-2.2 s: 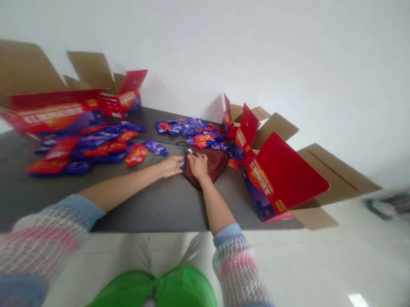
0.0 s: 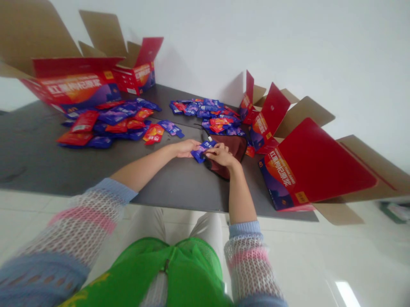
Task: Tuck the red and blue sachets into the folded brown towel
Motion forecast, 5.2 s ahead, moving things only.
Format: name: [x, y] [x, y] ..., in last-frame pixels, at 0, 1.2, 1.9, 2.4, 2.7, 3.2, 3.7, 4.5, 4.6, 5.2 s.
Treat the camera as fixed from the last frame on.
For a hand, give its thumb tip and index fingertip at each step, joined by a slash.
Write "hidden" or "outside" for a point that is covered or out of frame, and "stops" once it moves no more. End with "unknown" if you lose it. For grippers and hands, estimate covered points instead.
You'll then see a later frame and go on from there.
blue sachet: [202, 151] [203, 147] [203, 152] [199, 155] [201, 152] [202, 150] [200, 149] [197, 148] [198, 150] [200, 142]
left hand: [202, 151]/[205, 150] [200, 152]/[207, 149] [202, 153]/[207, 150] [198, 154]/[208, 146] [198, 155]/[209, 146] [200, 152]/[208, 145] [199, 150]/[207, 144] [199, 145]/[203, 145] [200, 145]/[202, 145] [199, 142]/[200, 142]
right hand: [206, 155]/[204, 153] [199, 160]/[195, 158] [214, 144]/[214, 141] [201, 151]/[197, 146] [201, 151]/[197, 147] [213, 144]/[212, 139] [208, 146]/[207, 138] [199, 150]/[200, 147] [204, 147]/[204, 145] [193, 154]/[192, 151]

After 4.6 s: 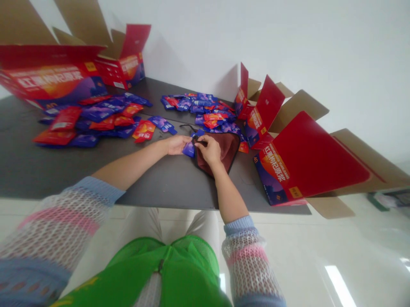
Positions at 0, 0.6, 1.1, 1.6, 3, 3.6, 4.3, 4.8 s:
brown towel with black trim: [222, 151] [220, 150] [219, 150] [220, 149] [208, 154] [226, 153] [210, 155] [216, 154]
blue sachet: [191, 147] [194, 138] [188, 141] [190, 143] hidden [191, 148] [179, 153] [186, 151]
left hand: [193, 141]/[196, 141] [192, 138]/[193, 137] [189, 133]/[193, 132] [193, 136]/[197, 135] unknown
right hand: [197, 143]/[198, 141] [187, 151]/[185, 148] [193, 142]/[192, 139] [190, 142]/[189, 143] [177, 150]/[186, 134] [208, 134]/[207, 127] [189, 139]/[198, 138] [199, 132]/[200, 142]

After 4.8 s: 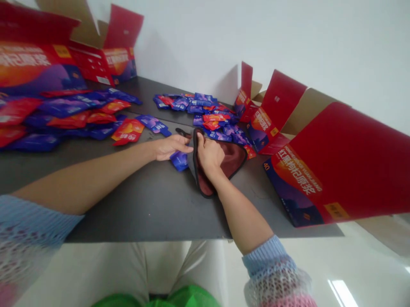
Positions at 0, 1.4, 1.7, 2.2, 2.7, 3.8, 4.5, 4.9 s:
brown towel with black trim: [220, 162] [218, 167] [222, 162] [218, 162] [215, 166] [218, 164] [215, 164] [210, 172]
blue sachet: [181, 159] [188, 156] [188, 154] [174, 138] [160, 121] [176, 146] stops
left hand: [193, 155]/[200, 149] [192, 163]/[196, 138] [190, 157]/[195, 134] [185, 151]/[186, 126] [167, 126]/[170, 123] [171, 124]/[190, 140] [176, 127]/[197, 143] [177, 129]/[197, 142]
right hand: [198, 134]/[200, 147] [203, 135]/[203, 147] [204, 137]/[201, 147] [199, 139]/[200, 147] [222, 135]/[216, 134] [192, 140]/[190, 140] [187, 143]/[189, 141] [179, 150]/[183, 149]

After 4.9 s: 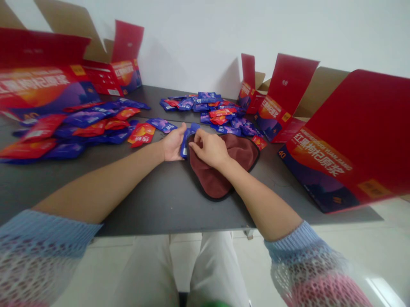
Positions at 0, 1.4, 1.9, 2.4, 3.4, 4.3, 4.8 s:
brown towel with black trim: [224, 163] [234, 157] [208, 163] [216, 165] [218, 159] [214, 162] [215, 156]
blue sachet: [187, 142] [190, 146] [197, 140] [205, 135] [203, 129] [204, 130] [181, 150]
right hand: [191, 144]/[195, 143] [195, 139]/[200, 141] [167, 157]/[171, 157] [171, 151]/[179, 144] [184, 148]/[188, 144] [182, 149]/[185, 143] [192, 135]/[192, 136]

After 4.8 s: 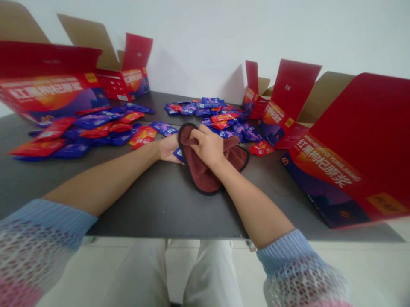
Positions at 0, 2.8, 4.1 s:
brown towel with black trim: [213, 161] [209, 172] [209, 175]
blue sachet: [179, 153] [190, 137] hidden
left hand: [195, 136]/[204, 148] [184, 124]/[199, 132] unknown
right hand: [190, 139]/[191, 140] [168, 168]/[170, 159] [174, 163]/[169, 163]

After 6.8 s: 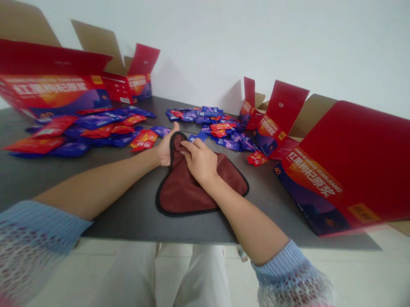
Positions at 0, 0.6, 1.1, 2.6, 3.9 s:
brown towel with black trim: [197, 180] [203, 172] [206, 173] [223, 182] [218, 181]
blue sachet: [198, 138] [181, 150] [179, 156] [126, 90] hidden
left hand: [180, 122]/[194, 139] [182, 126]/[205, 142] [189, 137]/[203, 147] [143, 102]/[113, 76] [158, 134]/[169, 133]
right hand: [184, 150]/[180, 143] [200, 139]/[199, 137] [197, 145]/[192, 147] [199, 159]/[194, 160] [197, 158]/[193, 158]

